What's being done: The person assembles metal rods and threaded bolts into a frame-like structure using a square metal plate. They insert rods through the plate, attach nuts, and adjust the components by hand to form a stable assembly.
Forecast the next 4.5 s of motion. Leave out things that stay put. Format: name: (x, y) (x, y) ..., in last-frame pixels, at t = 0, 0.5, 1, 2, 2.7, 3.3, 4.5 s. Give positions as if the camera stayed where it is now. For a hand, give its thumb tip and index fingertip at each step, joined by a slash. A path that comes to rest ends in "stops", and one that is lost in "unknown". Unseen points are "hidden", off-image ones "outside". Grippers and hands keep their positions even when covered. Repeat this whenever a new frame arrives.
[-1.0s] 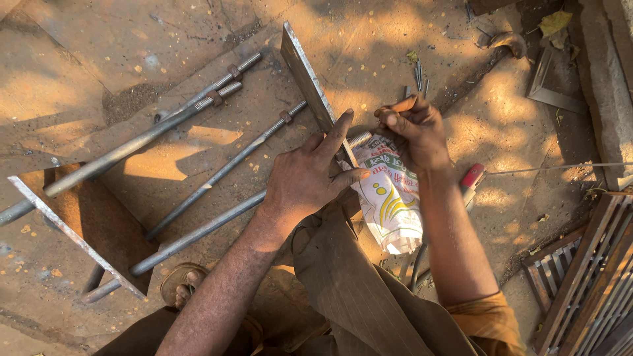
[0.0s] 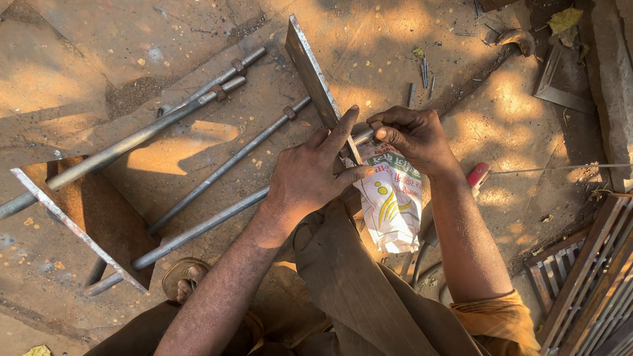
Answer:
dark square steel plate with holes: (318, 86) (319, 87) (316, 89) (337, 104) (330, 105) (327, 104) (332, 92)
long threaded steel rod: (244, 204) (245, 205) (242, 207) (280, 203) (279, 202) (277, 202) (256, 203)
rusty hex nut: (377, 129) (377, 130) (375, 131) (371, 141) (365, 141) (360, 141) (370, 138)
left hand: (372, 178)/(354, 110) (372, 179)/(354, 112) (371, 181)/(352, 113) (344, 172)/(333, 162) (339, 173)/(328, 163) (338, 171)/(328, 165) (337, 171)/(329, 155)
right hand: (378, 133)/(374, 123) (383, 104)/(378, 139) (378, 133)/(372, 131) (428, 146)/(390, 128) (430, 149)/(393, 128) (427, 151)/(391, 131) (424, 142)/(385, 126)

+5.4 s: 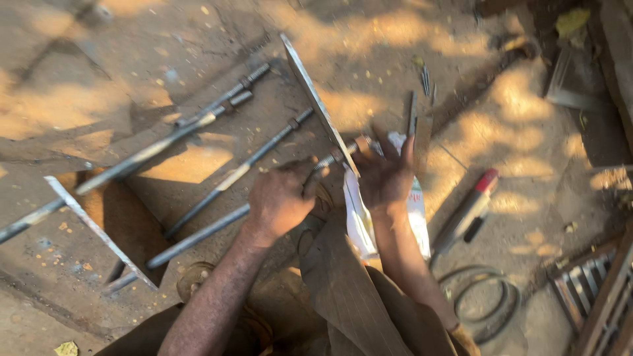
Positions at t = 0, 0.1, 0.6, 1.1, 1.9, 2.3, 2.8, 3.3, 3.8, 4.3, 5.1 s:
dark square steel plate with holes: (315, 103) (322, 109) (318, 106) (314, 107) (337, 100) (346, 100) (348, 102) (332, 100) (319, 118) (300, 123) (325, 127)
long threaded steel rod: (251, 207) (254, 208) (250, 209) (250, 208) (269, 212) (285, 214) (287, 218) (279, 212) (258, 213) (251, 211) (284, 217)
long threaded steel rod: (240, 171) (240, 171) (240, 171) (233, 175) (275, 165) (281, 159) (281, 158) (289, 150) (290, 172) stops
rusty hex nut: (361, 144) (367, 149) (359, 146) (355, 160) stops
left hand: (325, 174)/(317, 159) (324, 174)/(319, 160) (327, 173)/(319, 162) (271, 153)/(269, 138) (270, 180)/(274, 169) (269, 178)/(277, 169) (270, 173)/(273, 172) (277, 169)/(281, 166) (295, 142)/(292, 134) (323, 131)/(267, 69) (346, 190)/(338, 176)
right hand: (416, 141)/(379, 126) (416, 136)/(378, 123) (404, 145)/(377, 137) (323, 160)/(324, 150) (349, 161)/(335, 150) (351, 159)/(341, 150) (350, 162)/(339, 153) (332, 162)/(330, 153) (326, 170)/(329, 163) (322, 172)/(326, 149) (358, 170)/(349, 157)

